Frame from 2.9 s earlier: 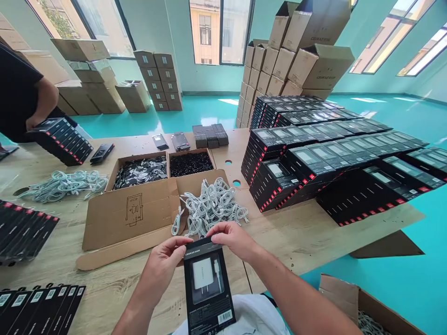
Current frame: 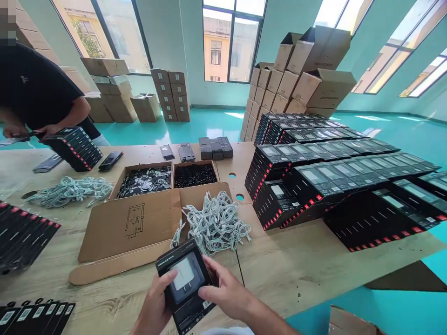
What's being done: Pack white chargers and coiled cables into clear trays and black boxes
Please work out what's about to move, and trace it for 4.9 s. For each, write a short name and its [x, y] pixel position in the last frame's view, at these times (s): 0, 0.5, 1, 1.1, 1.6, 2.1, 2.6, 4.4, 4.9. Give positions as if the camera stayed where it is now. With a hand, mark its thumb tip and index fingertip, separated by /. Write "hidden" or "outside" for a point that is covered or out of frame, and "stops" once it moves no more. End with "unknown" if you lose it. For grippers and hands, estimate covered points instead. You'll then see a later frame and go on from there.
black charger box: [186, 285] [188, 280] [182, 298] [183, 300] [175, 295] [142, 306] stops
clear tray with white charger: [186, 279] hidden hidden hidden hidden [215, 280] [213, 290] stops
coiled white cable: hidden hidden hidden hidden hidden hidden [242, 235] [202, 278] [201, 264]
left hand: [180, 262]/[182, 256] [196, 290]/[190, 260] [195, 300]/[203, 270] [195, 301]/[202, 269] [189, 288]/[187, 262] [155, 297]/[127, 288] [194, 275]/[189, 266] [215, 290]/[206, 287] [206, 271]/[205, 274]
right hand: [193, 296]/[194, 260] [201, 288]/[192, 265] [204, 300]/[198, 280] [207, 291]/[200, 280] [197, 284]/[194, 281] [225, 261]/[227, 256] [237, 239]/[240, 232] [199, 272]/[201, 270] [216, 250]/[214, 236]

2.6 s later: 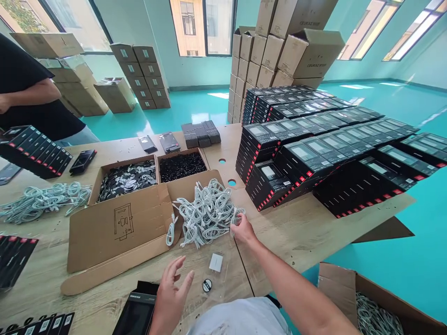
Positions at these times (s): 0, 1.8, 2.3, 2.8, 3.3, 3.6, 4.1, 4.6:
clear tray with white charger: [212, 272] [212, 272] [212, 272] [212, 272] [212, 272] [212, 272] [212, 272] [208, 249]
coiled white cable: [236, 220] [197, 272] [195, 258] [189, 263] [193, 262] [197, 267] [234, 254] [230, 252]
left hand: [191, 268]/[186, 259] [212, 280]/[204, 278] [200, 265]/[201, 266] [199, 267]/[198, 267] [204, 267]/[203, 270] [203, 268]/[204, 268] [203, 283]/[198, 276] [206, 259]/[200, 245]
right hand: [232, 224]/[234, 217] [191, 270]/[193, 267] [209, 243]/[205, 229] [193, 257]/[192, 260] [191, 261]/[196, 268] [191, 254]/[196, 235] [230, 220]/[230, 239] [237, 231]/[226, 230]

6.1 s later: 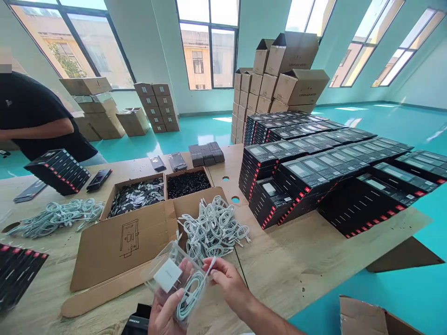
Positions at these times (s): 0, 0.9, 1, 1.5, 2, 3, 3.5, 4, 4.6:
black charger box: [138, 323] [138, 323] [138, 323] [138, 323] [138, 323] [138, 323] [138, 323] [138, 323] outside
clear tray with white charger: [176, 282] [183, 280] [183, 282] [177, 289] [184, 294] [187, 294] [186, 293] [188, 289] [210, 287]
coiled white cable: [191, 293] [197, 294] [197, 295] [193, 307] [197, 317] [199, 317] [195, 316] [201, 310] [211, 311]
left hand: [184, 283]/[179, 261] [197, 285]/[189, 266] [196, 286]/[187, 264] [189, 290]/[179, 267] [192, 299]/[186, 272] [187, 304]/[184, 271] [187, 302]/[182, 268] [186, 299]/[183, 267] [167, 296]/[156, 288]
right hand: [206, 271]/[201, 263] [195, 269]/[202, 261] [192, 271]/[193, 265] [198, 269]/[191, 263] [201, 280]/[195, 278] [210, 291]/[192, 273] [203, 286]/[191, 270] [207, 281]/[200, 263] [220, 261]/[219, 254]

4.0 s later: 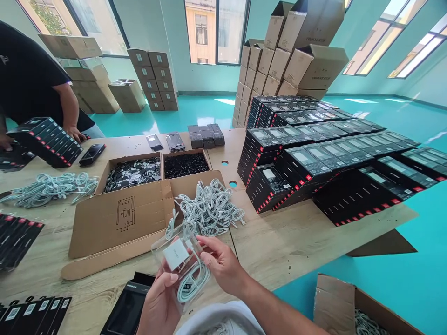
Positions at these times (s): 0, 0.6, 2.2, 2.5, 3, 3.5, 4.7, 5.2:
black charger box: [129, 306] [125, 316] [186, 271] [191, 274] [204, 292] [201, 300] outside hidden
clear tray with white charger: [181, 263] [204, 262] [186, 270] [194, 265] [200, 285] [199, 291] hidden hidden
coiled white cable: [193, 281] [203, 282] hidden [206, 266] [212, 284] [212, 289] hidden hidden
left hand: [179, 271]/[176, 243] [161, 268]/[150, 260] unknown
right hand: [200, 256]/[193, 240] [214, 239]/[212, 233] [198, 257]/[183, 253] [205, 221]/[202, 219] [210, 244]/[212, 249] [203, 243]/[201, 244] [249, 211]/[248, 205] [272, 196]/[275, 185]

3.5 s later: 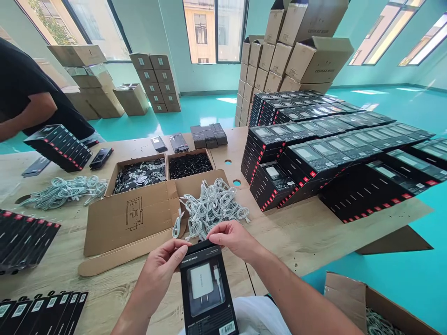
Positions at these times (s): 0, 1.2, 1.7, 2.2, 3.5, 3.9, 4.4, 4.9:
black charger box: [207, 292] outside hidden hidden hidden hidden hidden hidden
black charger box: [278, 177] [278, 177] [276, 176] [262, 185] [184, 270] [180, 268] [175, 276] [145, 289]
clear tray with white charger: hidden hidden hidden [262, 181] hidden hidden [201, 253] [222, 267]
left hand: [191, 246]/[192, 250] outside unknown
right hand: [209, 240]/[207, 241] [253, 208]/[252, 203] [276, 194]/[279, 183] [259, 205]/[254, 191] [209, 265]/[199, 253] [214, 255]/[202, 242] [207, 246]/[212, 243] [234, 222]/[233, 224]

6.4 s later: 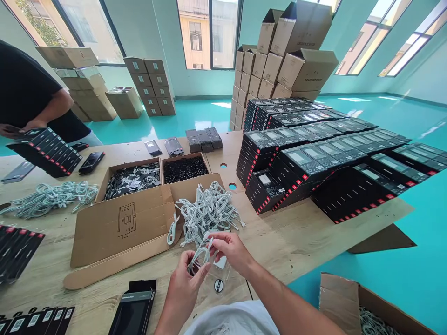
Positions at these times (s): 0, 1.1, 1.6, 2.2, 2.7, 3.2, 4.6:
clear tray with white charger: [220, 271] [220, 271] [220, 271] [220, 271] [220, 271] [216, 239] [193, 242]
coiled white cable: [200, 255] [207, 257] [195, 254] [199, 254] [234, 243] [233, 244] [206, 258]
left hand: [212, 261]/[201, 262] [207, 260]/[208, 277] [206, 263]/[200, 270] [203, 256]/[205, 264] [210, 278]/[203, 271] [214, 252]/[208, 240] [204, 250]/[197, 243]
right hand: [208, 242]/[204, 242] [213, 241]/[214, 247] [201, 248]/[199, 251] [193, 242]/[198, 229] [231, 214]/[232, 234] [242, 221]/[229, 221] [204, 250]/[204, 233]

